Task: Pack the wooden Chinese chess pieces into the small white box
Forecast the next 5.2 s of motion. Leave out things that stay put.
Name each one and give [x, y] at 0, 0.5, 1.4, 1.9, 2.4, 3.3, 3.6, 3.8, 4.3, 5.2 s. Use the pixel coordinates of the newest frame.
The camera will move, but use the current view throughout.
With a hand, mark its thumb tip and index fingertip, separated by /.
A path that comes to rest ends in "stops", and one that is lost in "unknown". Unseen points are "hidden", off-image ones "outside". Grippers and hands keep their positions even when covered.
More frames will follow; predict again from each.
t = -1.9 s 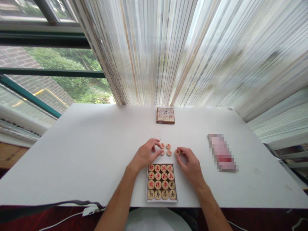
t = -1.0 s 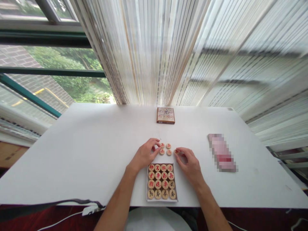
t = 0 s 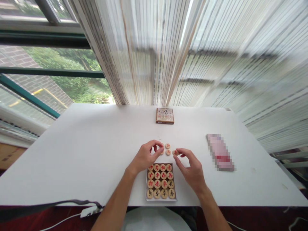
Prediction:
round wooden chess piece with red character: [175, 153] [170, 164] [170, 169] [177, 184] [175, 182] [170, 184] [167, 185] [167, 184] [169, 183] [170, 184]
left hand: [164, 149]/[164, 147] [171, 166]/[169, 163] [166, 171]/[168, 167] [153, 163]/[155, 160] [152, 163]/[154, 161] [171, 187]/[169, 181] [171, 190]/[169, 186] [171, 190]/[170, 189] [170, 185]/[174, 184] [165, 186]/[166, 185]
right hand: [177, 157]/[177, 150] [172, 172]/[169, 164] [175, 177]/[174, 173] [177, 184]/[178, 186] [177, 186]/[174, 180] [172, 190]/[169, 183] [171, 192]/[166, 184] [171, 193]/[166, 184] [173, 190]/[169, 183] [172, 184]/[172, 185]

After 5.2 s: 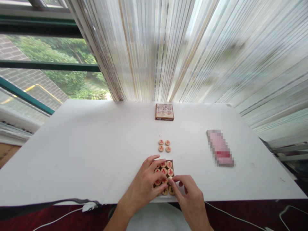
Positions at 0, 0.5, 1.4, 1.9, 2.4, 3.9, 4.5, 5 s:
round wooden chess piece with red character: [168, 149] [168, 149] [168, 149] [168, 149] [168, 149] [169, 150] [171, 166] [166, 172]
left hand: [165, 183]/[166, 182] [164, 183]/[166, 177] [156, 184]/[156, 180] [153, 182]/[152, 179] [160, 146]/[163, 144] [161, 143]/[163, 142] [170, 163]/[169, 161] [166, 174]/[167, 168]
right hand: [173, 181]/[172, 182] [174, 181]/[173, 182] [172, 186]/[169, 180] [170, 183]/[167, 176] [172, 145]/[168, 141] [170, 151]/[170, 151] [173, 169]/[172, 166] [169, 178]/[167, 171]

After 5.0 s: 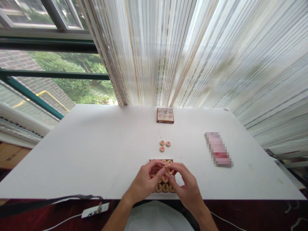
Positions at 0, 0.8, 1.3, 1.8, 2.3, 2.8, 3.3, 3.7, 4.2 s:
round wooden chess piece with red character: [167, 169] [167, 173] [168, 176] [165, 171] [167, 171] [165, 172] [166, 172] [172, 171] [181, 169]
left hand: [166, 170]/[167, 165] [167, 178]/[169, 170] [169, 181]/[171, 174] [168, 174]/[168, 169] [168, 174]/[170, 166] [170, 175]/[168, 173] [164, 168]/[169, 169] [153, 162]/[155, 161] [145, 172]/[148, 168]
right hand: [169, 175]/[167, 168] [170, 177]/[167, 170] [169, 174]/[169, 177] [170, 175]/[166, 169] [171, 176]/[168, 170] [170, 179]/[166, 172] [168, 178]/[166, 170] [172, 177]/[174, 168] [179, 173]/[182, 169]

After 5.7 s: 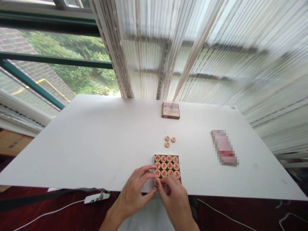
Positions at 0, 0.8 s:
left hand: [154, 188]/[157, 178] [169, 138]/[170, 135]
right hand: [159, 181]/[159, 187] [189, 159]/[188, 159]

